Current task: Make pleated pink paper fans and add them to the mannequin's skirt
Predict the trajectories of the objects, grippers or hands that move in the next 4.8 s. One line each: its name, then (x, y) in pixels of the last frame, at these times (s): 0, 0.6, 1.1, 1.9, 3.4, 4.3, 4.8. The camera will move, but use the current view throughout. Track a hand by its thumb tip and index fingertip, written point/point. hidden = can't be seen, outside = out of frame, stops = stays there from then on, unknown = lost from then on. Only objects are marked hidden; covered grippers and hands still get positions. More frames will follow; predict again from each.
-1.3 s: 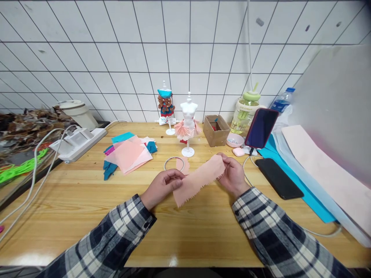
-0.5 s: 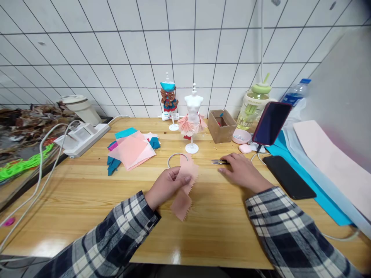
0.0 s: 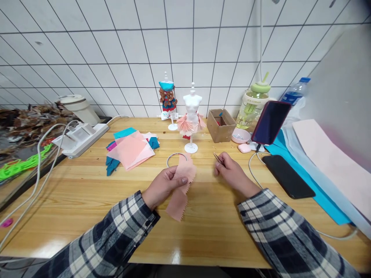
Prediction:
black thread snips: (220, 161) (209, 172) (206, 174) (196, 184) stops
left hand: (190, 181)/(192, 174) (193, 184)/(198, 182) (191, 176)/(189, 179) (189, 174)/(186, 176) (191, 178)/(188, 180) stops
right hand: (215, 164)/(217, 164) (197, 176)/(202, 177) (204, 168)/(201, 176) (196, 181)/(198, 193) (197, 182)/(200, 194) (197, 183)/(202, 193) (196, 183)/(205, 194)

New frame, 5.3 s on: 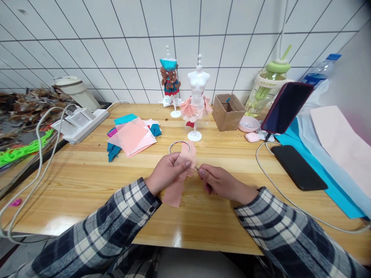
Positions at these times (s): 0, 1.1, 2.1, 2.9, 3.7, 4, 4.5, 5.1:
pink paper strip with zigzag edge: (180, 178) (185, 172) (195, 171) (189, 162) (191, 164) (193, 169) (187, 167) (187, 167)
black thread snips: (199, 171) (200, 170) (222, 155) (217, 157) (210, 161) (214, 160) (205, 172) (200, 170)
left hand: (193, 163)/(190, 166) (194, 163)/(192, 165) (200, 176)/(197, 178) (195, 164)/(193, 159) (198, 172)/(197, 156) (200, 175)/(201, 164) (194, 162)/(192, 161) (195, 165)/(194, 162)
right hand: (199, 170)/(203, 183) (199, 171)/(205, 184) (209, 158)/(213, 159) (206, 159)/(207, 159) (201, 166)/(200, 169) (201, 166)/(205, 166) (203, 161)/(202, 177) (200, 165)/(202, 179)

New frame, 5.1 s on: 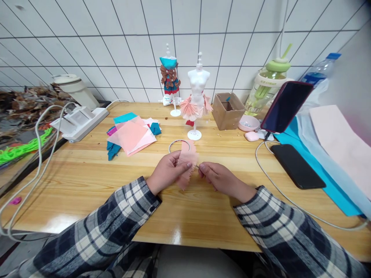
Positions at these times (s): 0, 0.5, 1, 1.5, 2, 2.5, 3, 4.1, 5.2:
black thread snips: (200, 168) (200, 168) (201, 169) (201, 171) (201, 171) (200, 172) (200, 173) (210, 165) (211, 163)
right hand: (199, 164)/(202, 178) (199, 165)/(205, 179) (200, 164)/(201, 179) (199, 166)/(202, 182) (198, 167)/(203, 182) (197, 168)/(204, 184) (197, 170)/(205, 185) (199, 171)/(200, 172) (199, 165)/(201, 169)

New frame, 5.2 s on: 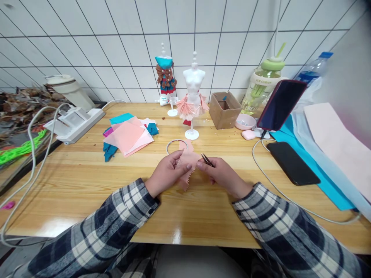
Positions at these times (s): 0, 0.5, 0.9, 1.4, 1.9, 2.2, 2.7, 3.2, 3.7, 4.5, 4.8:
black thread snips: (208, 161) (216, 153) (209, 160) (200, 168) (204, 171) stops
left hand: (194, 166)/(193, 159) (198, 173)/(195, 173) (191, 162)/(192, 156) (191, 162)/(191, 151) (191, 163)/(189, 146) (191, 163)/(189, 147) (193, 164)/(191, 149) (192, 164)/(189, 149) (192, 166)/(191, 150) (193, 169)/(194, 152) (192, 170)/(193, 152)
right hand: (196, 164)/(199, 169) (205, 154)/(209, 157) (208, 152)/(205, 165) (199, 162)/(201, 176) (200, 162)/(202, 178) (200, 162)/(202, 178) (199, 162)/(202, 178) (199, 163)/(204, 178) (200, 162)/(203, 180) (201, 166)/(205, 181) (200, 166)/(205, 182)

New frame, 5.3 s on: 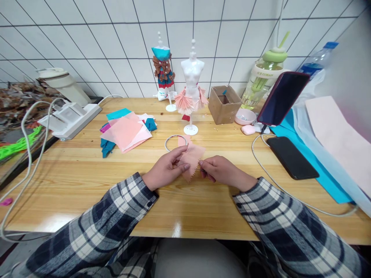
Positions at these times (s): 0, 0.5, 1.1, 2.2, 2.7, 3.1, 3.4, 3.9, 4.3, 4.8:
pink paper strip with zigzag edge: (192, 161) (197, 162) (197, 161) (197, 162) (196, 162) (197, 162) (196, 163) (192, 158) (185, 157) (178, 153)
black thread snips: (202, 167) (202, 166) (202, 165) (202, 165) (202, 165) (202, 165) (202, 165) (203, 164) (203, 160) (204, 155)
left hand: (191, 166)/(192, 148) (191, 166)/(192, 149) (190, 165)/(191, 149) (191, 166)/(192, 149) (191, 167)/(192, 149) (191, 166)/(192, 149) (191, 166)/(192, 149) (190, 162)/(188, 146) (189, 157)/(186, 142) (189, 158)/(183, 140)
right hand: (198, 161)/(203, 177) (198, 162)/(205, 178) (198, 162)/(206, 178) (199, 162)/(205, 178) (199, 162)/(205, 178) (198, 162)/(206, 178) (198, 162)/(206, 178) (199, 160)/(206, 176) (201, 153)/(201, 170) (199, 158)/(201, 163)

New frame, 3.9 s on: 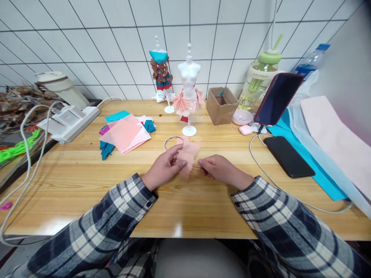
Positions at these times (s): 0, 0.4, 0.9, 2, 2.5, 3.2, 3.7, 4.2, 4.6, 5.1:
pink paper strip with zigzag edge: (188, 158) (181, 157) (174, 154) (171, 172) (163, 165) (174, 150) stops
black thread snips: (201, 164) (201, 161) (202, 156) (237, 140) stops
thin white tape roll: hidden hidden hidden (173, 146) (160, 130) (173, 139) (183, 150) (178, 146) (181, 147) (181, 145)
left hand: (188, 163)/(187, 147) (187, 158)/(184, 143) (187, 158)/(182, 141) (174, 155)/(173, 155) (158, 134)/(160, 133) (168, 147)/(176, 149) (179, 162)/(190, 155) (176, 163)/(189, 155) (181, 164)/(186, 164) (181, 164)/(190, 160)
right hand: (198, 160)/(205, 176) (199, 154)/(200, 170) (198, 158)/(199, 164) (193, 171)/(193, 168) (178, 155)/(176, 144) (212, 140)/(212, 131) (189, 154)/(190, 139) (188, 156)/(190, 149) (188, 160)/(190, 140) (188, 160)/(191, 137)

